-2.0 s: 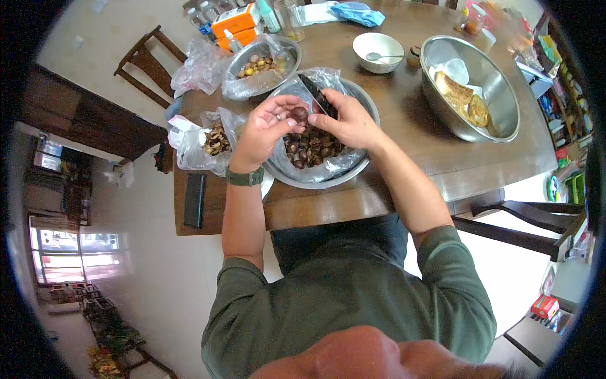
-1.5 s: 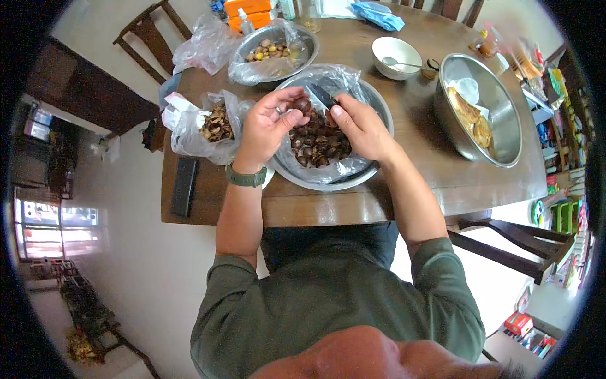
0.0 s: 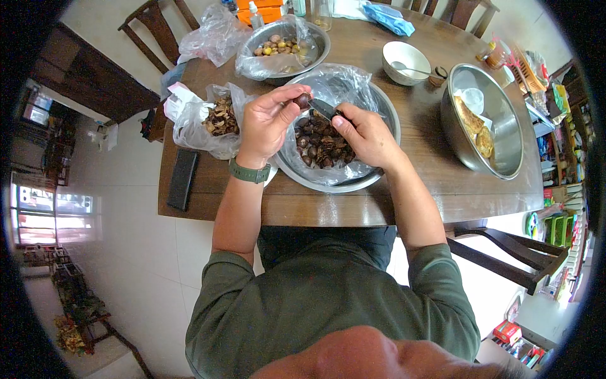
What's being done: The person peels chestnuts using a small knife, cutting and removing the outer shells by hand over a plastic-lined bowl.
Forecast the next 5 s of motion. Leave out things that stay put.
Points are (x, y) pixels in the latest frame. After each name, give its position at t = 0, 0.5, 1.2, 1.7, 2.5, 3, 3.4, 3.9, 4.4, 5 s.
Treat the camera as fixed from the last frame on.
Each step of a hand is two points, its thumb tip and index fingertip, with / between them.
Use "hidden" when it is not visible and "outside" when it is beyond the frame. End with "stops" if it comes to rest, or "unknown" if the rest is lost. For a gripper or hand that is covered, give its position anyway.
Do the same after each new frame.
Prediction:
small black knife: (327, 110) (325, 112) (326, 112) (327, 111) (345, 98) (339, 113) (333, 115) (334, 112) stops
brown chestnut: (303, 100) (301, 103) (302, 103) (305, 103) (316, 104) (328, 121) stops
left hand: (295, 108)/(300, 87) (291, 108)/(303, 89) (298, 110)/(304, 89) (304, 112)/(308, 90) (313, 111)/(311, 87) (328, 132)/(327, 111) (327, 132)/(328, 105) (321, 129)/(328, 111) (320, 122)/(328, 108) (320, 121)/(330, 108)
right hand: (334, 119)/(344, 123) (333, 121)/(341, 125) (333, 122)/(341, 126) (333, 122)/(341, 126) (343, 113)/(350, 108) (330, 130)/(346, 121) (328, 131)/(342, 124) (328, 130)/(342, 125) (329, 127)/(346, 121) (328, 127)/(343, 125)

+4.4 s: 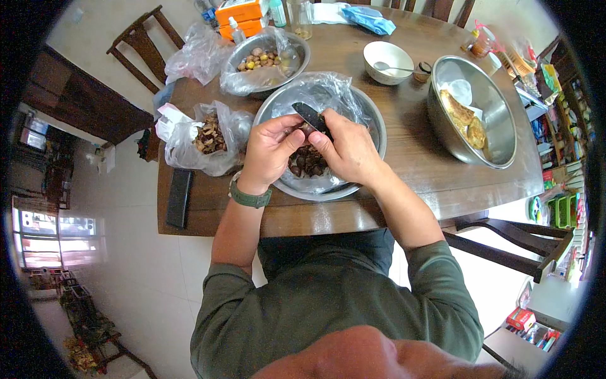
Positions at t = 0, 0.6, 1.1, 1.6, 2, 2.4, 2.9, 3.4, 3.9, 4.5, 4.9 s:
small black knife: (313, 118) (311, 119) (310, 121) (311, 121) (309, 123) (310, 122) (310, 121) (309, 121) (310, 121) (318, 112) (325, 113)
brown chestnut: (307, 130) (305, 131) (303, 133) (305, 133) (305, 133) (305, 132) (305, 130) (305, 130) (305, 130) (296, 117) (298, 118)
left hand: (300, 133)/(307, 118) (299, 131)/(309, 118) (296, 131)/(309, 122) (303, 134)/(309, 123) (304, 133)/(309, 130) (302, 129)/(309, 123) (303, 130)/(311, 124) (301, 131)/(309, 122) (301, 127)/(306, 116) (293, 122)/(296, 100) (294, 123)/(299, 101)
right hand: (310, 137)/(327, 129) (309, 136)/(324, 133) (307, 137)/(325, 133) (307, 142)/(322, 132) (305, 140)/(318, 137) (304, 138)/(321, 131) (305, 139)/(325, 131) (306, 136)/(326, 133) (306, 137)/(326, 131) (319, 126)/(331, 125) (315, 133)/(331, 125)

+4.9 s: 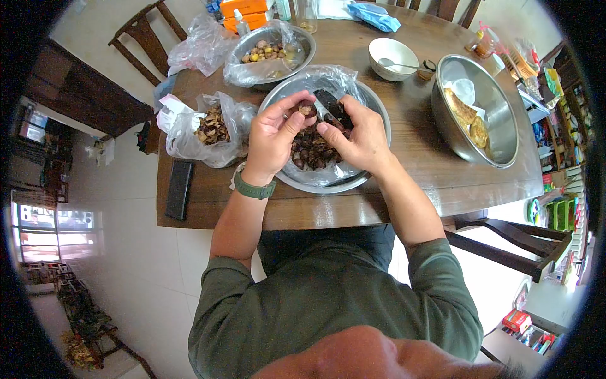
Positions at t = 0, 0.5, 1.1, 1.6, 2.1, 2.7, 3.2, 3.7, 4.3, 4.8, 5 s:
small black knife: (331, 105) (324, 112) (318, 113) (319, 115) (316, 116) (316, 117) (321, 113) (316, 113) (323, 114) (319, 115) (319, 117)
brown chestnut: (305, 109) (315, 121) (312, 122) (312, 124) (311, 125) (311, 127) (312, 124) (310, 121) (309, 121) (315, 125) (315, 128)
left hand: (300, 114)/(306, 93) (302, 116)/(319, 117) (305, 119)/(318, 122) (300, 121)/(318, 122) (298, 122)/(317, 120) (304, 118)/(316, 110) (306, 124)/(317, 117) (309, 125)/(316, 118) (292, 114)/(314, 112) (304, 123)/(321, 126) (303, 125)/(321, 129)
right hand: (321, 125)/(338, 118) (314, 134)/(334, 120) (312, 131)/(333, 122) (310, 132)/(335, 124) (309, 133)/(333, 126) (305, 136)/(329, 124) (310, 136)/(333, 122) (311, 131)/(332, 126) (305, 143)/(334, 123) (310, 135)/(335, 124) (308, 138)/(335, 125)

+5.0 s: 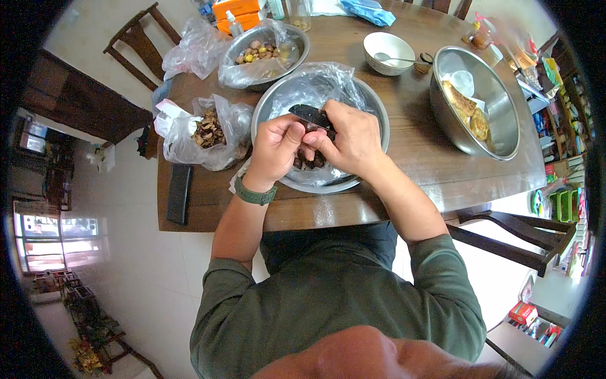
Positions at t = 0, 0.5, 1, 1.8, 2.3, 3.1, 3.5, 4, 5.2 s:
left hand: (298, 125)/(316, 128) (298, 125)/(313, 125) (300, 122)/(312, 114) (302, 125)/(313, 121) (303, 124)/(310, 115) (307, 126)/(309, 120) (309, 126)/(304, 115) (303, 129)/(310, 115) (306, 133)/(308, 119)

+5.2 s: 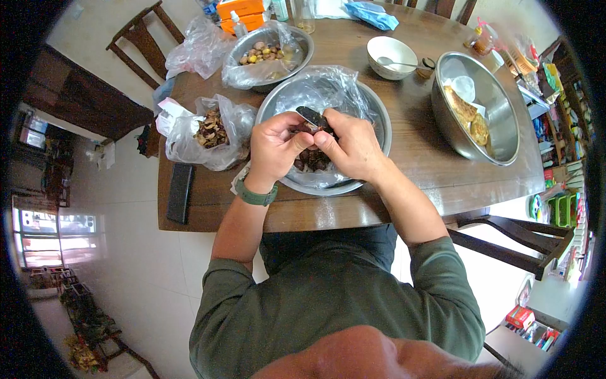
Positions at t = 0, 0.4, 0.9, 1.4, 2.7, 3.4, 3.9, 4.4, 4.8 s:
small black knife: (315, 118) (315, 116) (319, 112) (335, 110) (337, 109) (328, 109) (319, 117) stops
brown chestnut: (310, 127) (308, 125) (308, 121) (309, 115) (302, 114) (307, 121) (310, 128) stops
left hand: (311, 135)/(313, 122) (312, 133)/(310, 120) (313, 129)/(307, 110) (311, 125)/(307, 103) (285, 109)/(306, 94) (294, 119)/(314, 110) (298, 120)/(314, 121) (296, 120)/(313, 130) (297, 120)/(312, 133)
right hand: (312, 135)/(325, 132) (313, 132)/(329, 131) (314, 129)/(332, 125) (321, 133)/(331, 123) (321, 127)/(330, 120) (310, 135)/(330, 119) (307, 142)/(330, 125) stops

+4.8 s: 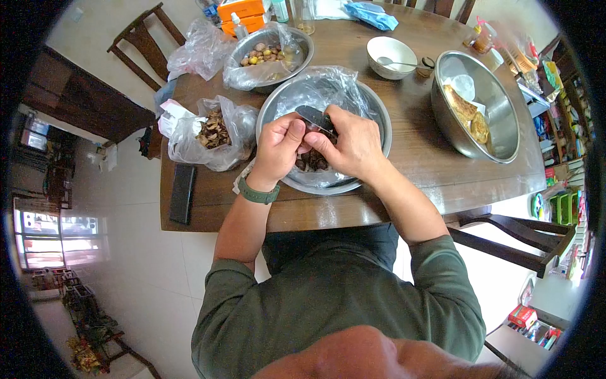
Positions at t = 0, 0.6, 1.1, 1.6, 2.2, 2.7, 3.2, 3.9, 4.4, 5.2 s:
small black knife: (317, 118) (316, 117) (315, 116) (313, 113) (317, 116) (316, 114) (316, 116) (320, 113) (321, 116) (340, 108)
brown chestnut: (311, 128) (310, 127) (310, 126) (309, 123) (312, 125) (308, 123) (310, 124) (308, 121) (296, 113) (304, 110)
left hand: (297, 120)/(313, 132) (297, 121)/(313, 131) (299, 123)/(314, 123) (304, 125)/(314, 119) (310, 130)/(314, 117) (311, 127)/(310, 109) (309, 130)/(311, 112) (310, 125)/(307, 112) (299, 118)/(298, 103) (299, 115)/(303, 95)
right hand: (305, 139)/(333, 127) (305, 138)/(334, 126) (305, 135)/(332, 128) (309, 131)/(328, 124) (313, 132)/(328, 129) (312, 128)/(330, 130) (312, 133)/(321, 136) (313, 128)/(333, 128) (313, 132)/(334, 125) (322, 126)/(325, 122)

